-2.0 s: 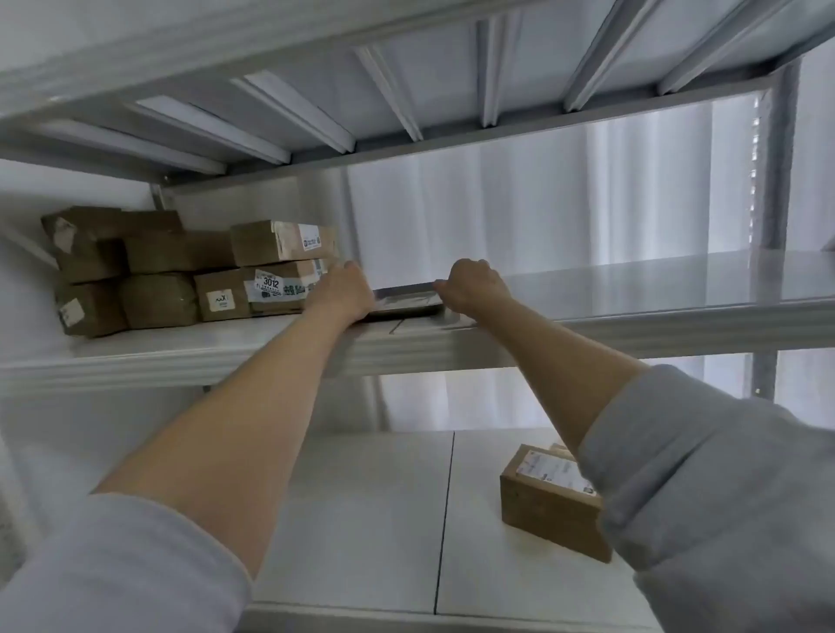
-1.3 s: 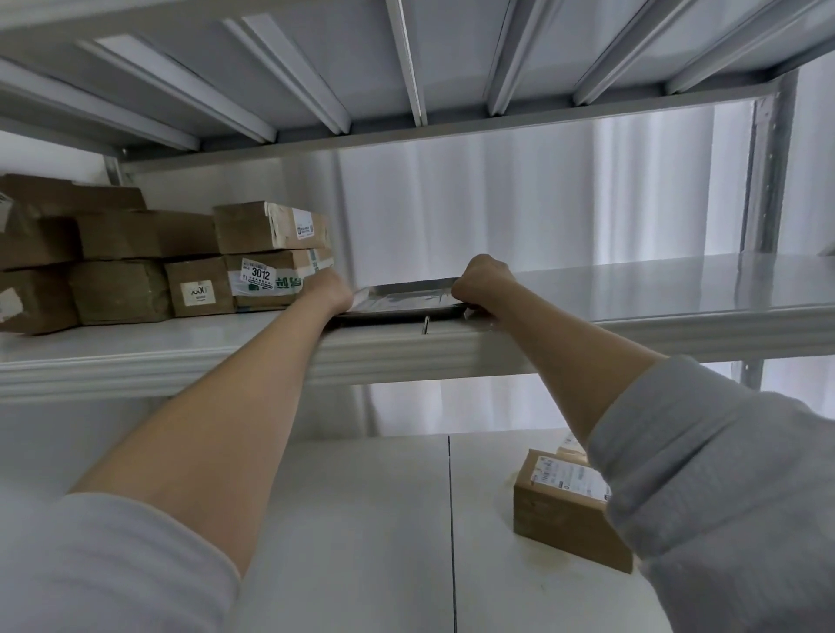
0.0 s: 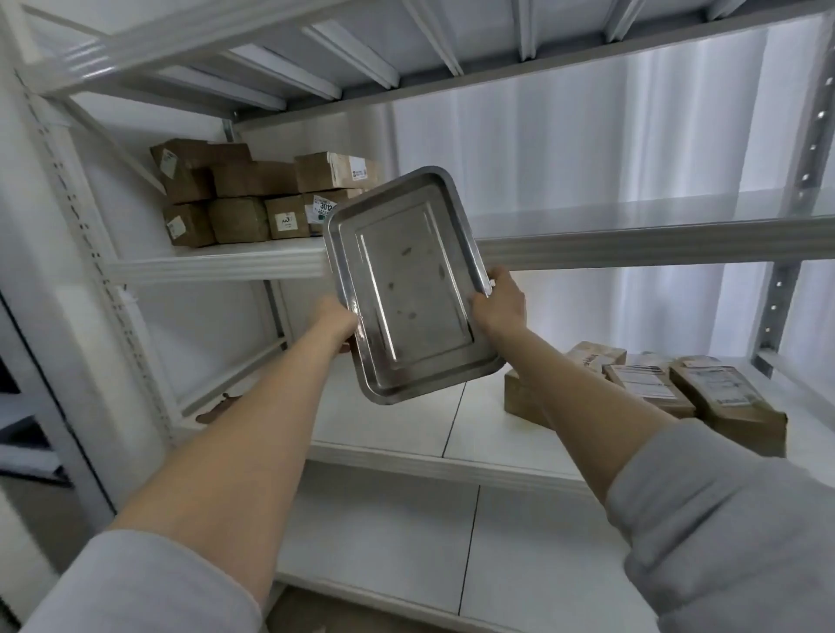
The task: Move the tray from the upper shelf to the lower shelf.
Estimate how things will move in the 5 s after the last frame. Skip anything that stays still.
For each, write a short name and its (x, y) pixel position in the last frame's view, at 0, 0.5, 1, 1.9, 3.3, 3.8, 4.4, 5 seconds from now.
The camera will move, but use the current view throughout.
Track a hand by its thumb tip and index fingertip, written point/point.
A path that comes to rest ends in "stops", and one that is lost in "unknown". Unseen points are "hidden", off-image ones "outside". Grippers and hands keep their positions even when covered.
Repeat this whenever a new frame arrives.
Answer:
rectangular steel tray: (414, 285) (405, 352) (425, 397) (410, 379) (422, 370) (425, 380) (427, 386) (443, 389)
left hand: (356, 324)/(360, 320) (337, 392)/(346, 381) (360, 412)/(365, 410) (375, 388)/(378, 381) (388, 382)/(379, 375) (380, 383)/(377, 383) (387, 373)/(379, 379) (407, 378)/(397, 378)
right hand: (477, 292)/(478, 279) (474, 366)/(468, 361) (481, 411)/(480, 411) (467, 391)/(480, 394) (480, 390)/(475, 388) (479, 397)/(475, 396) (473, 389)/(479, 388) (484, 393)/(486, 395)

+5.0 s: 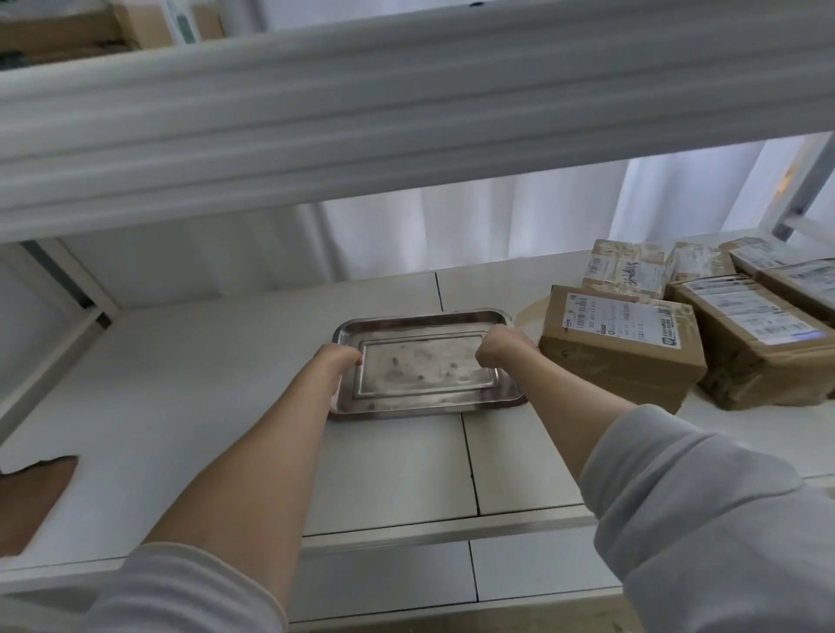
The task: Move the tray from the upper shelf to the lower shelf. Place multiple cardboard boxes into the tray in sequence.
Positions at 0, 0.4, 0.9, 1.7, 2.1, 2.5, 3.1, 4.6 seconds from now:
smooth cardboard box with shipping label: (622, 345) (622, 345) (622, 345) (622, 345) (622, 345) (622, 345) (628, 351) (606, 373)
left hand: (360, 362)/(339, 358) (361, 368)/(341, 362) (367, 370)/(341, 361) (464, 317)/(455, 321) (536, 298)/(534, 304) (581, 308)/(541, 298) (616, 352)/(600, 344) (673, 323)/(582, 352)
right hand: (492, 357)/(491, 355) (493, 358)/(500, 350) (490, 364)/(497, 359) (521, 309)/(518, 285) (581, 291)/(584, 263) (641, 322)/(658, 268) (637, 352)/(646, 296) (646, 326)/(626, 329)

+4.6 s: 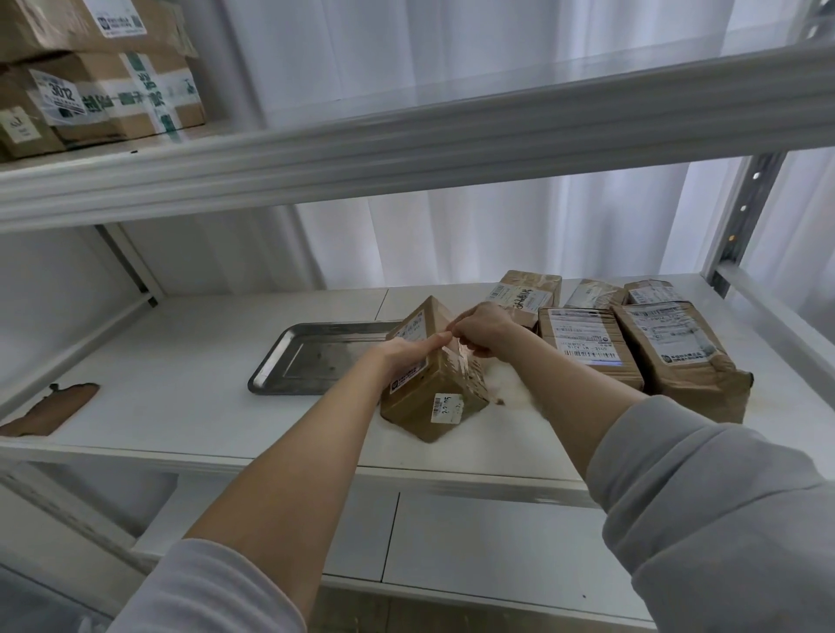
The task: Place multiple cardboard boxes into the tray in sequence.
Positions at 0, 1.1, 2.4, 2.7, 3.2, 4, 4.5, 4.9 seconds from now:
smooth cardboard box with shipping label: (433, 371) (433, 321) (426, 312) (419, 304) (414, 307) (368, 288) (339, 288) (303, 291)
left hand: (452, 330)/(412, 351) (455, 317)/(389, 272) (421, 298)/(414, 319) (394, 280)/(411, 306) (401, 279)/(390, 307) (378, 293)/(320, 282) (314, 272)/(314, 271) (292, 284)/(285, 290)
right hand: (460, 335)/(453, 337) (475, 334)/(467, 292) (454, 289)/(451, 323) (452, 288)/(456, 329) (438, 322)/(447, 318) (398, 287)/(416, 301) (350, 283)/(349, 309) (328, 293)/(327, 306)

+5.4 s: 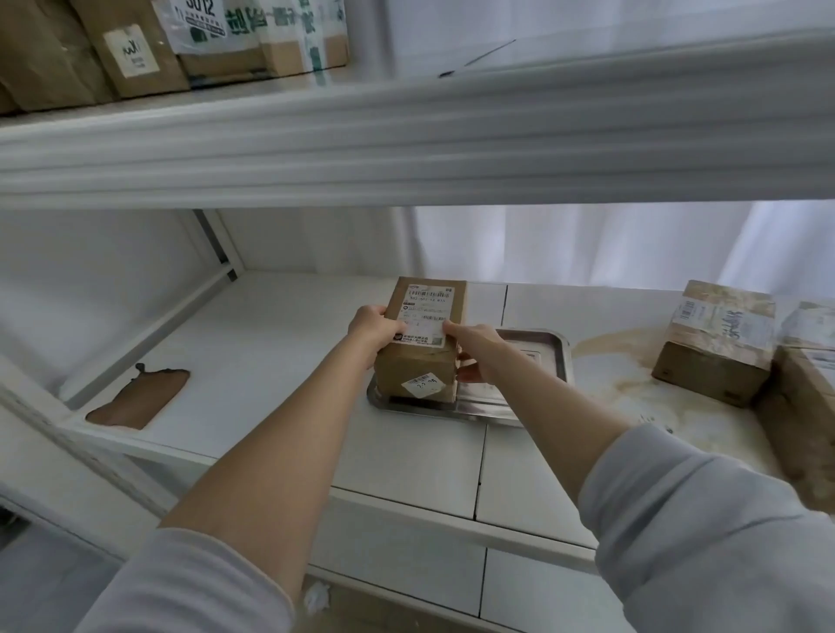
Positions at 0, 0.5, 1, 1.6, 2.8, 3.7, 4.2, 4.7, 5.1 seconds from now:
creased cardboard box with blue-marked label: (806, 420) (806, 420) (806, 420) (806, 420) (704, 426) (625, 405) (611, 347) (617, 315) (616, 316)
left hand: (405, 327)/(404, 315) (400, 334)/(404, 325) (416, 281)/(407, 269) (614, 304)/(623, 303) (761, 378)/(747, 372) (735, 403)/(610, 344) (696, 324)/(606, 321) (713, 322)/(607, 285) (627, 325)/(598, 288)
right hand: (441, 326)/(445, 346) (443, 337)/(445, 345) (474, 330)/(479, 327) (689, 338)/(676, 334) (795, 383)/(795, 384) (697, 355)/(693, 364) (695, 325)/(698, 355) (702, 324)/(691, 314) (691, 306)/(674, 333)

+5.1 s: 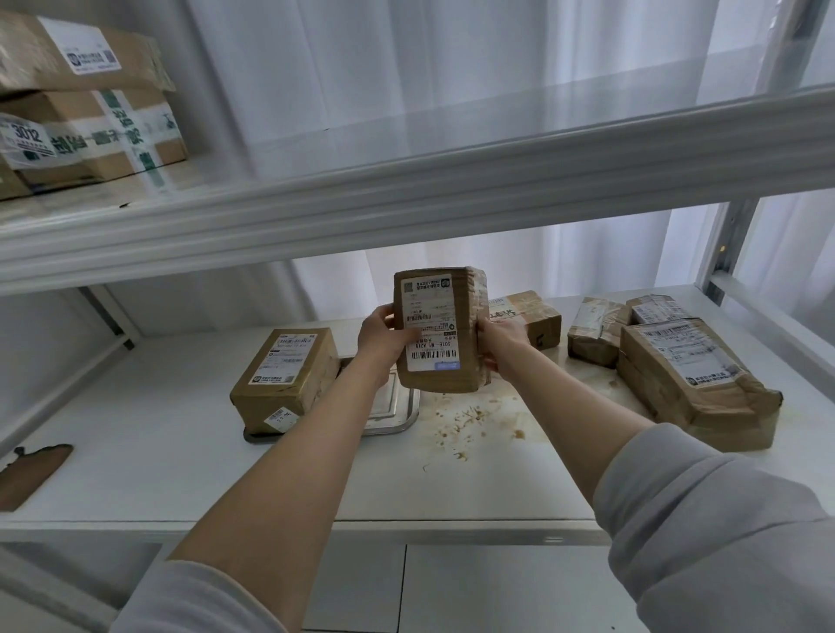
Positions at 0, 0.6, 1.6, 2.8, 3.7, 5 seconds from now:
left hand: (417, 335)/(402, 310) (380, 288)/(409, 319) (423, 325)/(430, 312) (423, 306)/(413, 319) (420, 329)/(418, 329) (408, 300)/(423, 292)
right hand: (473, 314)/(471, 336) (451, 325)/(463, 311) (468, 291)/(470, 324) (453, 325)/(453, 328) (452, 317)/(460, 336) (412, 294)/(439, 319)

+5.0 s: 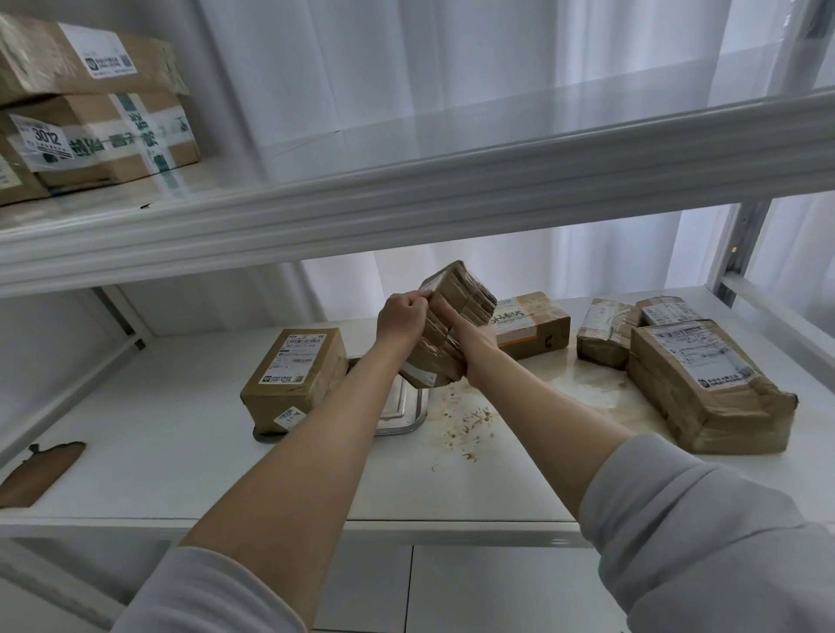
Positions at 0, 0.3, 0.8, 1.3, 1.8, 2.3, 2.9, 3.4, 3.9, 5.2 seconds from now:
creased cardboard box with blue-marked label: (446, 324) (440, 329) (398, 333) (366, 364) (360, 378) (356, 377) (357, 378) (355, 370) stops
flat taped cardboard box: (528, 325) (528, 325) (528, 325) (528, 325) (528, 325) (528, 325) (528, 325) (528, 325) (528, 325) (510, 336)
left hand: (418, 301)/(432, 292) (430, 310)/(445, 295) (368, 321)/(361, 314) (333, 357)/(342, 347) (293, 356)/(297, 334) (301, 380)/(307, 360) (303, 378)/(309, 359) (351, 339)/(355, 344) (448, 337)/(456, 333) (511, 314)/(476, 306)
right hand: (423, 295)/(448, 320) (430, 297)/(457, 326) (406, 305)/(413, 329) (376, 339)/(384, 359) (369, 366)/(370, 370) (373, 363)/(373, 363) (374, 366)/(376, 370) (395, 354)/(399, 357) (478, 351)/(487, 352) (522, 322)/(528, 314)

